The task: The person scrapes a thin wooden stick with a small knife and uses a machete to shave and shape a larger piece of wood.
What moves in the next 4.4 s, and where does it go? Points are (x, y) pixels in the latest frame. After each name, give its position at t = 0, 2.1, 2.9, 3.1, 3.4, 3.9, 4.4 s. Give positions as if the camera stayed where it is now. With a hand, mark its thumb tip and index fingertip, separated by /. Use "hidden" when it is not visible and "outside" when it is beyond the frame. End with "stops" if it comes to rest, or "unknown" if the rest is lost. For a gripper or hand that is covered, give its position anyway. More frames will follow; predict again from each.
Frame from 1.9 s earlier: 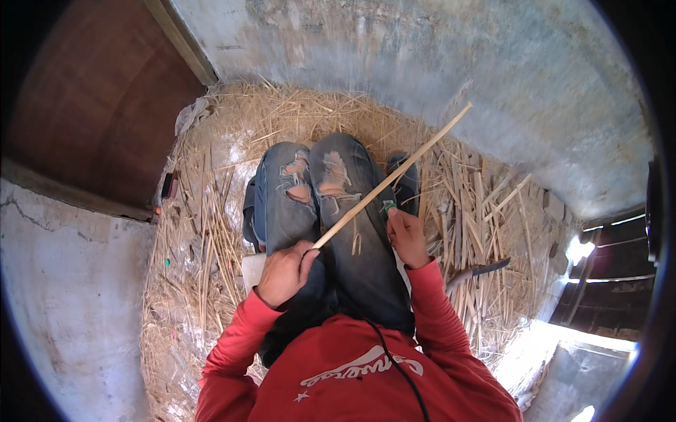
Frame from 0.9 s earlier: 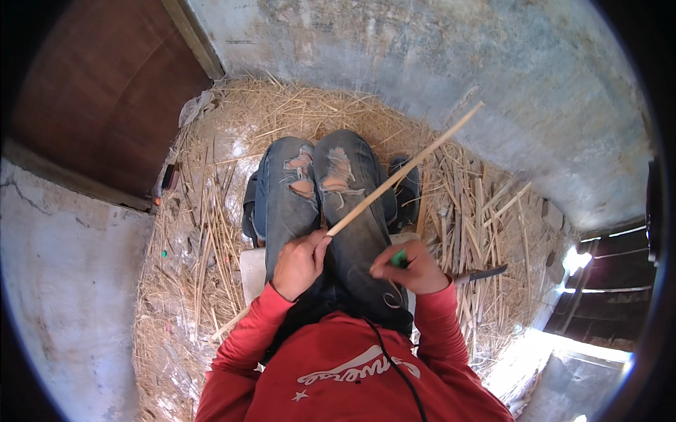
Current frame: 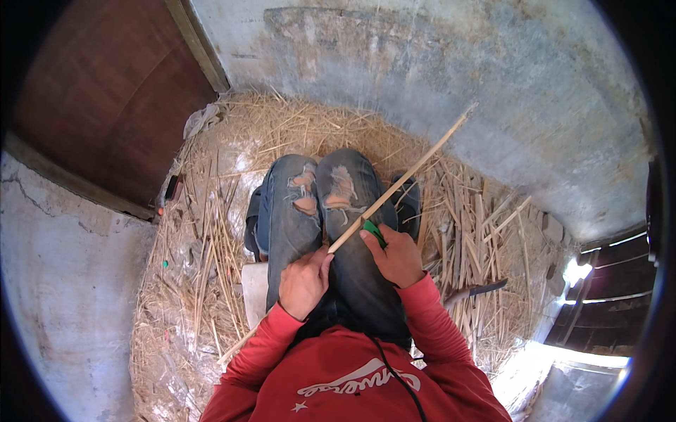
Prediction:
thin wooden stick: (354, 227) (319, 272) (352, 245) (348, 243) (314, 276) (322, 265) (320, 262)
small green-handled knife: (373, 231) hidden (378, 240) (379, 229) (380, 231) (383, 233) (471, 201)
left hand: (329, 258)/(326, 249) (281, 300)/(285, 301) (328, 263)/(333, 270) (321, 268)/(324, 273) (273, 305)/(276, 308) (291, 291)/(291, 287) (281, 296)/(278, 294)
right hand: (365, 235)/(380, 243) (431, 200)/(431, 209) (372, 243)/(383, 252) (381, 227)/(390, 236) (477, 188)/(473, 199) (381, 235)/(391, 241) (469, 201)/(463, 211)

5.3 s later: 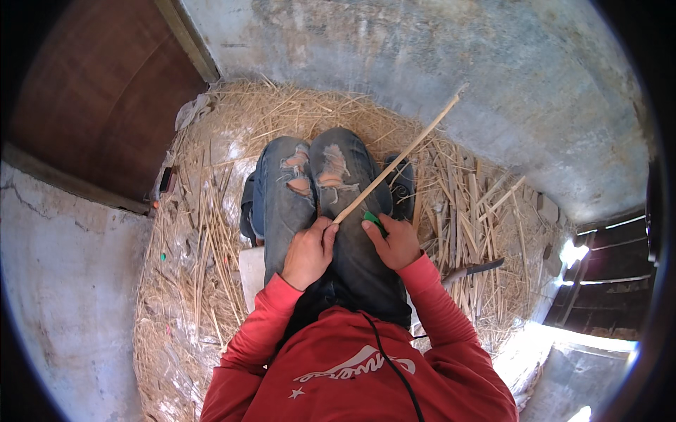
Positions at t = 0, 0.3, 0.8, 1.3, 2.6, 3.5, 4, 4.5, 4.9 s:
thin wooden stick: (343, 214) (347, 217) (345, 217) (335, 225) (239, 293) (310, 235) (336, 233) (342, 225) (340, 228)
small green-handled knife: (373, 220) (368, 220) (365, 218) (357, 223) hidden (461, 193) (409, 181) (397, 188) (384, 202)
left hand: (336, 229)/(331, 229) (340, 225)/(337, 230) (344, 221)/(338, 229) (332, 229)/(327, 235) (196, 334)/(198, 343) (276, 271)/(279, 286) (311, 256)/(312, 272) (330, 241)/(332, 246) (337, 241)/(339, 228)
right hand: (366, 226)/(380, 232) (364, 227)/(377, 233) (361, 224)/(375, 232) (350, 229)/(370, 234) (499, 199)/(498, 194) (448, 196)/(453, 196) (381, 183)/(385, 180) (364, 199)/(376, 191) (372, 201)/(382, 207)

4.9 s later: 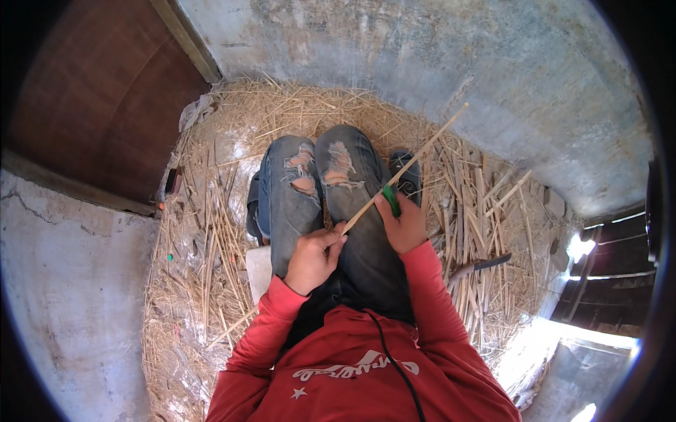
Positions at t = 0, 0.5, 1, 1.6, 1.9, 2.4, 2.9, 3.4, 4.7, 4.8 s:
thin wooden stick: (346, 227) (343, 230) (307, 261) (339, 235) (342, 234) (348, 228) (344, 229) (322, 254) (300, 236) (307, 230)
small green-handled knife: (390, 199) (371, 218) (389, 201) (408, 182) (415, 186) (378, 220) (369, 222) (367, 222) (436, 192) (425, 192)
left hand: (343, 240)/(345, 226) (343, 238)/(346, 224) (291, 285)/(294, 271) (337, 250)/(334, 235) (339, 243)/(336, 240) (351, 227)/(348, 234) (350, 226)/(347, 233) (313, 269)/(312, 270) (256, 284)/(261, 282) (269, 270)/(273, 266)
right hand: (378, 199)/(388, 205) (366, 224)/(383, 234) (459, 165)/(459, 182) (390, 184)/(388, 186) (389, 192)/(394, 182) (376, 222)/(388, 229) (364, 229)/(380, 235) (363, 226)/(378, 233) (424, 186)/(415, 195) (414, 191)/(406, 200)

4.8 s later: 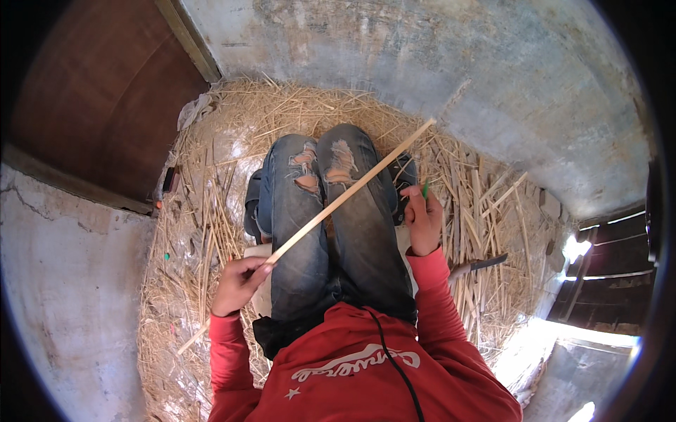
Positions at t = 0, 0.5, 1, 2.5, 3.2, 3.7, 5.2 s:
thin wooden stick: (308, 228) (346, 221) (352, 222) (287, 280) (317, 222) (346, 222) (296, 257)
small green-handled knife: (425, 191) (382, 215) (369, 220) (381, 205) (376, 212) (372, 218) hidden
left hand: (270, 267)/(273, 264) (341, 235)/(344, 219) (348, 233)/(354, 218) (254, 312)/(257, 299) (293, 258)/(292, 246) (345, 229)/(345, 218) (259, 302)/(260, 292)
right hand: (415, 189)/(406, 198) (377, 220)/(386, 228) (366, 227)/(377, 232) (378, 207)/(385, 215) (456, 182)/(450, 202) (367, 225)/(383, 234) (483, 175)/(475, 199)

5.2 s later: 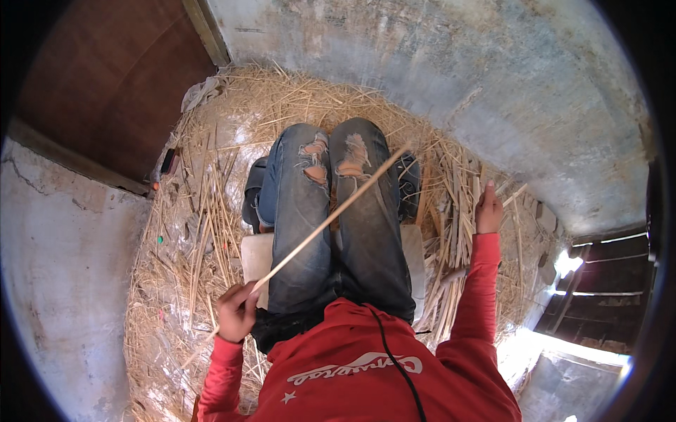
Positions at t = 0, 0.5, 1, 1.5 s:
thin wooden stick: (299, 248) (351, 219) stops
small green-handled knife: hidden (394, 212) (375, 216) (373, 215)
left hand: (257, 292)/(258, 282) (347, 230)/(350, 219) (355, 225)/(355, 213) (347, 231)/(349, 228)
right hand: (488, 184)/(479, 206) (389, 217)/(397, 228) (370, 224)/(387, 233) (369, 219)/(384, 232)

